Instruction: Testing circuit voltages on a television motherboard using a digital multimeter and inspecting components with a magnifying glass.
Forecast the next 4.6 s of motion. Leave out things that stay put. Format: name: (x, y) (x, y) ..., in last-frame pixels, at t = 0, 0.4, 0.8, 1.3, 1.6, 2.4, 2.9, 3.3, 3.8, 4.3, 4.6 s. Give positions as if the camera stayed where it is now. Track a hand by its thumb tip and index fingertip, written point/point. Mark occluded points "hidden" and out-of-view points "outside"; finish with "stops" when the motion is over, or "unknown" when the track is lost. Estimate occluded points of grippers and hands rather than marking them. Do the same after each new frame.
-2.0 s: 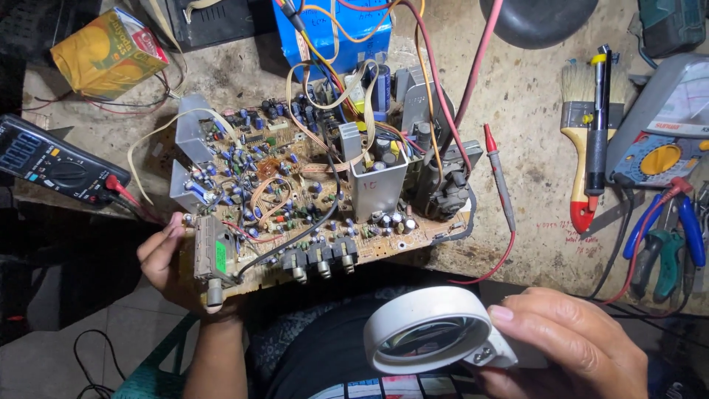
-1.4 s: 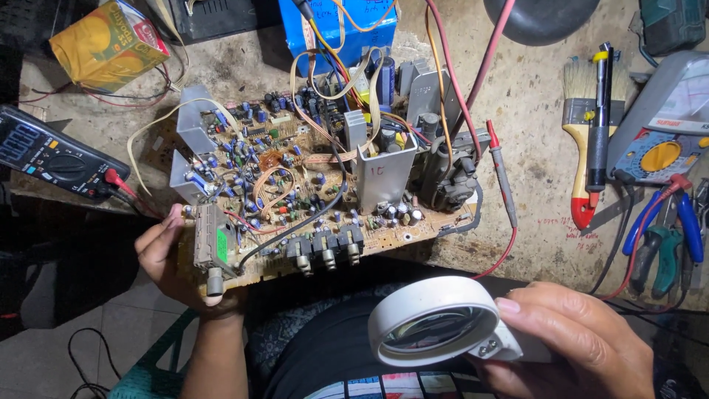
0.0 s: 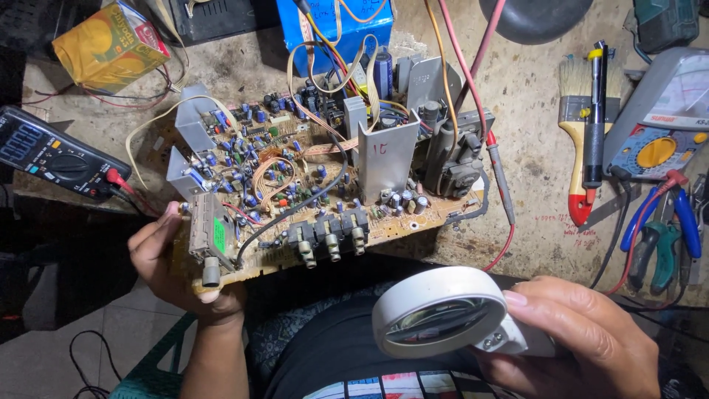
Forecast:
television motherboard: (327, 177) (331, 177) (331, 167) (323, 173) (311, 168) (341, 170) (353, 174) (355, 182) (335, 195) (333, 183) (303, 182)
white handheld magnifying glass: (460, 317) (471, 320) (483, 326) (485, 334) (484, 337) (489, 339) (497, 342) (496, 343) stops
left hand: (208, 294)/(172, 220) (207, 297)/(167, 219) (207, 289)/(163, 210) (199, 289)/(153, 231) (168, 286)/(139, 239) (220, 296)/(178, 240) (249, 295)/(192, 234) (249, 309)/(191, 231) (196, 254)/(173, 242) (229, 287)/(180, 238) (163, 312)/(105, 277)
right hand: (470, 348)/(510, 294) (484, 354)/(526, 301) (501, 366)/(534, 299) (520, 369)/(541, 300) (524, 367)/(543, 303) (542, 379)/(551, 304) (571, 379)/(559, 309) (566, 382)/(555, 310) (570, 371)/(546, 311) (569, 365)/(545, 315) (573, 364)/(550, 314)

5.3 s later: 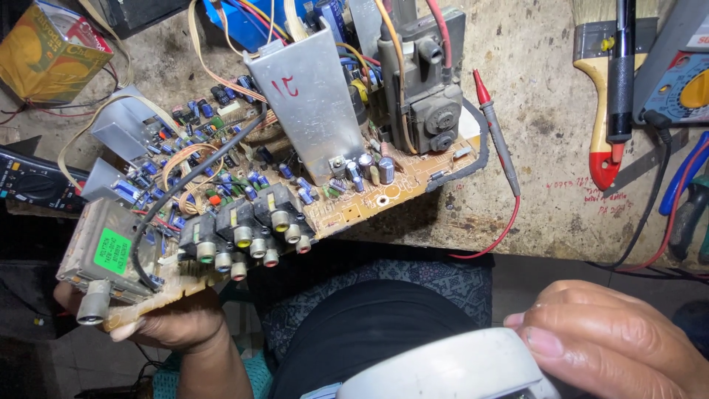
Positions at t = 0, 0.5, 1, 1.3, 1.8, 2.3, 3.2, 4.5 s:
television motherboard: (271, 172) (275, 172) (283, 169) (291, 177) (261, 195) (266, 150) (274, 92) (248, 91)
white handheld magnifying glass: (456, 371) (458, 376) outside (571, 151) (550, 138) (546, 150) (538, 171) (538, 171)
left hand: (119, 333)/(66, 280) (119, 332)/(77, 278) (149, 321)/(113, 254) (184, 323)/(140, 245) (171, 313)/(133, 247) (121, 290)/(96, 238) (60, 156)/(67, 103) (190, 230)/(176, 214)
right hand: (556, 398)/(532, 330) outside/(535, 335) (700, 256)/(684, 263) (560, 180)/(592, 162) (541, 160)/(553, 128) (483, 109)/(485, 87) outside (381, 304)/(385, 281)

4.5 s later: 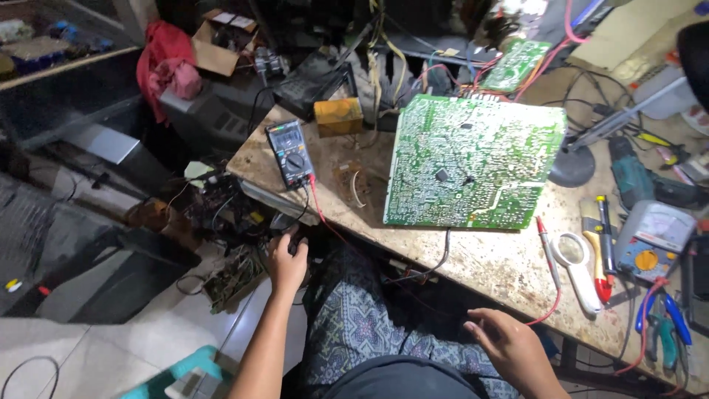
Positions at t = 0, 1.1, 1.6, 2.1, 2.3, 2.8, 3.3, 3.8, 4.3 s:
yellow carton: (338, 116) (338, 116) (347, 113) (342, 114) (342, 115) (343, 117) (339, 127) (351, 132) (351, 132)
thin red test lead: (321, 216) (321, 216) (321, 216) (321, 216) (317, 212) (321, 219) (332, 219) (492, 162) (524, 156)
thin black test lead: (301, 211) hidden hidden hidden (323, 106) (374, 141) (491, 184) (472, 158) (488, 165)
left hand: (303, 242)/(297, 228) (323, 165)/(328, 153) (331, 127)/(338, 124) (335, 91)/(334, 96) (321, 86)/(330, 94) (329, 98)/(336, 100) (358, 148)/(369, 131) (514, 156)/(504, 165) (514, 163)/(510, 171)
right hand: (467, 329)/(467, 317) (515, 286)/(519, 282) (502, 294)/(503, 284) (345, 121)/(361, 70) (326, 109)/(332, 112) (429, 178)/(414, 187) (532, 202)/(524, 191) (540, 170)/(543, 177) (576, 163)/(584, 138)

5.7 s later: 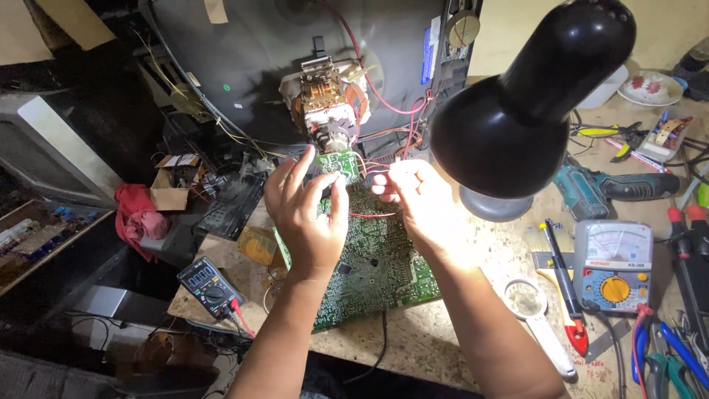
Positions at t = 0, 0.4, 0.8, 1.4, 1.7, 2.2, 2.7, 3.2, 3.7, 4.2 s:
thin red test lead: (374, 215) (380, 218) (376, 239) (356, 240) (354, 243) (354, 243) (354, 244) (354, 245) (370, 186) (232, 216)
thin black test lead: (339, 177) (342, 178) (346, 176) (345, 175) (347, 174) (348, 173) (347, 174) (348, 173) (345, 190) (259, 231)
left hand: (337, 181)/(335, 180) (338, 181)/(336, 178) (342, 181)/(339, 180) (340, 179)/(338, 179) (339, 179)/(337, 179) (340, 180)/(338, 180) (339, 180)/(337, 179) (338, 180)/(336, 180) (331, 196)/(328, 197) (233, 257)/(237, 250)
right hand: (392, 169)/(387, 165) (408, 175)/(395, 177) (391, 184)/(388, 185) (376, 169)/(373, 169) (373, 170)/(370, 171) (371, 170)/(368, 171) (371, 170)/(366, 171) (371, 170)/(366, 172) (367, 188)/(362, 187) (177, 213)/(179, 212)

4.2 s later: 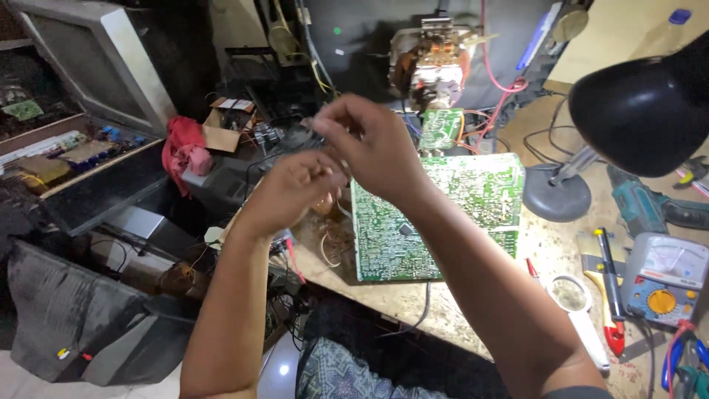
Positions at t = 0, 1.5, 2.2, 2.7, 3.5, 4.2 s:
white magnifier glasses: hidden outside outside outside outside (643, 365)
thin red test lead: (327, 150) (296, 269) stops
thin black test lead: (341, 172) (319, 192) stops
left hand: (344, 179)/(344, 176) (284, 168)/(278, 159) (362, 271)/(360, 260) (412, 286)/(412, 272) (424, 293)/(423, 278) (533, 347)/(541, 331)
right hand: (318, 122)/(317, 122) (587, 391)/(588, 373) (600, 369)/(605, 355) outside outside outside

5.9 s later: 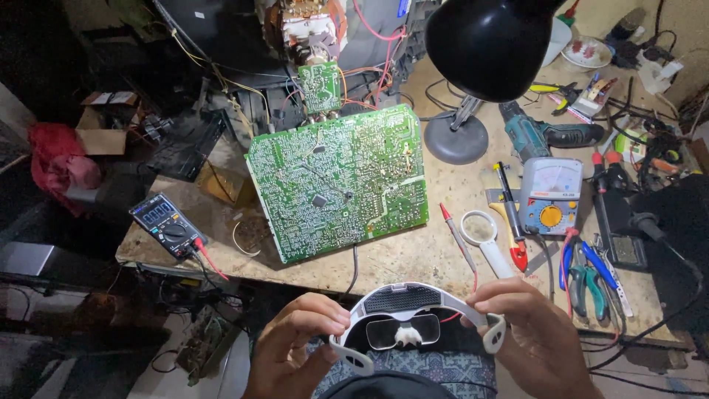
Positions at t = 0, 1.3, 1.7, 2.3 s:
white magnifier glasses: (410, 310) (421, 308) (415, 307) (422, 290)
right hand: (484, 328)/(481, 308) (490, 317)/(485, 298) (470, 325)/(458, 315) (487, 308)/(486, 291)

